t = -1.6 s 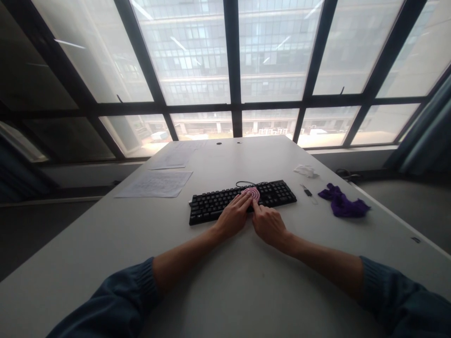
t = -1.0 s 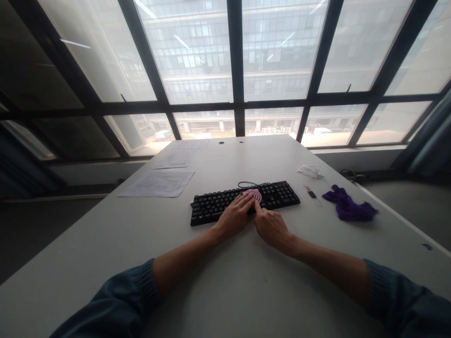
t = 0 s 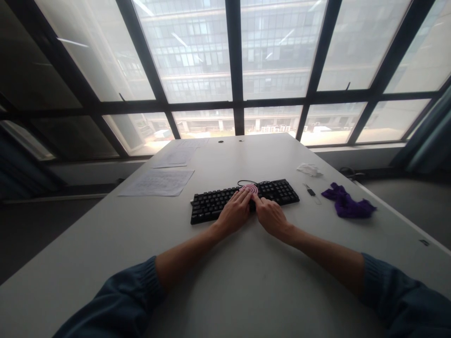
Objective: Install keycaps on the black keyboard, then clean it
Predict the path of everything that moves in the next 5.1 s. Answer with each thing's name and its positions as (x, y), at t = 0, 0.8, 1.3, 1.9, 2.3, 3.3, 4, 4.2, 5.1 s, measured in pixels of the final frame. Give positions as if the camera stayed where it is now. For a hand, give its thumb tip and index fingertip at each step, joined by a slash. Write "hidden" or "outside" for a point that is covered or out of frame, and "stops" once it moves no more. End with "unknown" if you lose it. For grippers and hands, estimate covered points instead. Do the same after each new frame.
pink brush: (252, 192) (253, 188) (265, 186) (253, 194) (263, 186) (282, 187) (290, 194) (297, 192) (293, 191)
right hand: (260, 205)/(255, 194) (262, 199)/(257, 188) (271, 196)/(269, 184) (259, 207)/(255, 195) (270, 195)/(267, 187) (290, 196)/(286, 187) (302, 205)/(297, 195) (304, 205)/(300, 194) (301, 204)/(296, 191)

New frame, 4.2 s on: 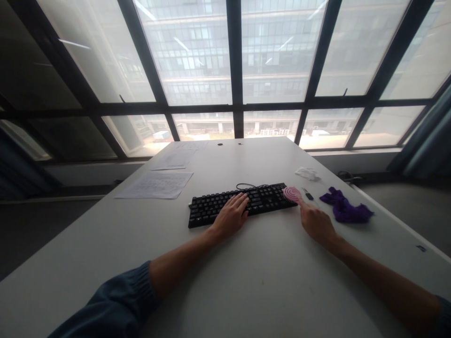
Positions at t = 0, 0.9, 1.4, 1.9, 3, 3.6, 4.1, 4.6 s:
black keyboard: (242, 204) (242, 204) (242, 204) (242, 204) (242, 204) (242, 204) (239, 186) (235, 179)
pink brush: (295, 196) (291, 195) (295, 190) (319, 178) stops
left hand: (247, 211)/(251, 199) (246, 211)/(252, 200) (246, 212)/(253, 201) (246, 212)/(252, 202) (244, 207)/(249, 197) (190, 205)/(190, 217) (194, 195)/(196, 189) (177, 182)/(187, 184)
right hand: (302, 209)/(299, 198) (300, 208)/(294, 195) (302, 202)/(299, 192) (327, 186)/(325, 182) (325, 176)/(326, 174) (278, 185)/(283, 191) (287, 169)/(287, 170) (287, 168)/(289, 163)

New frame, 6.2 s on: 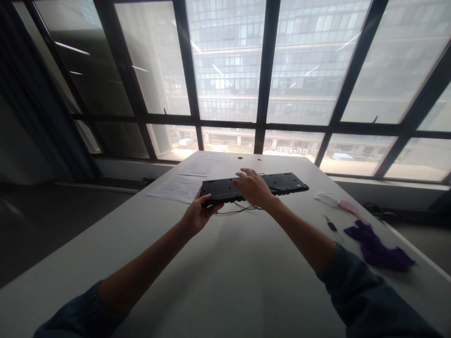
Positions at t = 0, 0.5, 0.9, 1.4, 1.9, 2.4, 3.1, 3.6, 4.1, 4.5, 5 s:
black keyboard: (255, 187) (253, 189) (254, 189) (261, 186) (261, 188) (254, 209) (252, 204) (253, 204) (254, 207) (257, 225) (261, 227)
left hand: (212, 195)/(208, 184) (212, 196)/(208, 185) (210, 196)/(208, 185) (207, 192)/(209, 183) (201, 182)/(210, 197) (207, 192)/(208, 207) (211, 190)/(211, 195) (214, 197)/(210, 192) (221, 219)/(211, 198) (219, 237)/(207, 209) (218, 235)/(207, 207)
right hand: (235, 180)/(237, 177) (276, 178)/(275, 173) (307, 180)/(300, 176) (302, 186)/(308, 172) (305, 186)/(309, 187) (291, 200)/(299, 211) (290, 199)/(296, 206) (259, 189)/(259, 192) (248, 194)/(255, 202) (259, 205)/(264, 215) (333, 217)/(329, 215)

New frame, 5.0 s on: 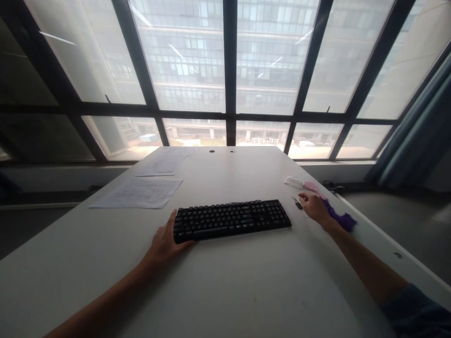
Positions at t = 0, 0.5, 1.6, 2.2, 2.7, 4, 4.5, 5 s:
wire keycap puller: (299, 205) (299, 203) (199, 191) (185, 203) (181, 207) (189, 203) (184, 207) (186, 204)
left hand: (191, 238)/(175, 210) (193, 238)/(175, 210) (178, 219)/(183, 213) (178, 221)/(185, 214) (178, 221)/(185, 214) (187, 215)/(190, 209) (184, 215)/(188, 211) (179, 213)/(179, 208)
right hand: (299, 199)/(296, 197) (299, 207)/(300, 202) (197, 188)/(201, 188) (184, 200)/(186, 200) (180, 207)/(183, 213) (186, 201)/(187, 207) (182, 210)/(181, 215) (185, 205)/(184, 210)

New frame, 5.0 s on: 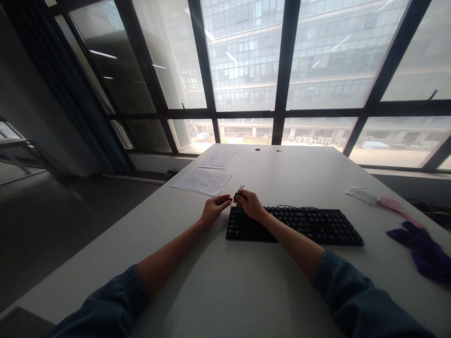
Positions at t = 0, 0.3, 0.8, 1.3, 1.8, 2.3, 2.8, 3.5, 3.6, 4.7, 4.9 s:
wire keycap puller: (238, 195) (238, 194) (238, 195) (246, 189) (246, 195) (244, 198) (251, 194) stops
black keycap: (230, 199) (235, 179) (244, 175) (248, 176) stops
black keycap: hidden hidden hidden hidden hidden hidden (247, 202) (242, 195) (241, 187) (242, 177) (241, 175)
left hand: (231, 202)/(230, 197) (235, 184)/(236, 181) (242, 181)/(245, 176) (241, 181)/(240, 172) (238, 199)/(243, 198) (240, 206)/(245, 206) (247, 207)/(249, 204) (242, 197)/(242, 192) (241, 190)/(241, 186) (243, 181)/(243, 175) (243, 179)/(243, 173)
right hand: (237, 196)/(235, 201) (237, 196)/(236, 201) (236, 197)/(236, 202) (245, 189)/(244, 194) (245, 194)/(246, 200) (243, 199)/(243, 205) (248, 193)/(248, 198) (249, 191)/(248, 195) (248, 191)/(248, 196) stops

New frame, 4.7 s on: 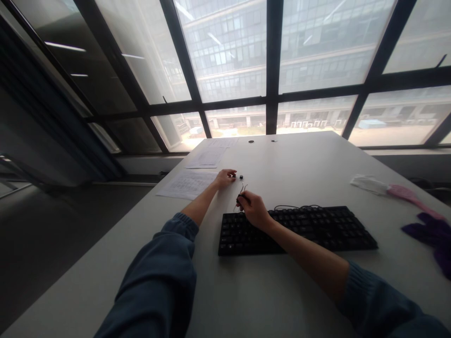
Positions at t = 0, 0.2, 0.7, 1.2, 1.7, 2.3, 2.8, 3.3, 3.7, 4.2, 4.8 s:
wire keycap puller: (240, 198) (240, 197) (239, 198) (239, 198) (240, 198) (245, 195) (239, 206) (248, 197) (241, 202) (245, 199) (235, 209)
left hand: (236, 179)/(236, 172) (236, 177)/(236, 170) (236, 177)/(235, 169) (241, 180)/(241, 165) (240, 177)/(240, 163) (239, 196)/(244, 196) (240, 211)/(242, 210) (244, 211)/(246, 208) (242, 208)/(242, 210) (238, 205)/(241, 206) (238, 210)/(239, 210)
right hand: (238, 198)/(238, 203) (238, 199)/(238, 203) (238, 199)/(238, 203) (238, 199)/(238, 205) (237, 199)/(238, 205) (244, 195)/(244, 201) (239, 205)/(239, 211) (245, 197)/(244, 203) (241, 204)/(239, 209) (243, 201)/(240, 205) (237, 213)/(229, 219)

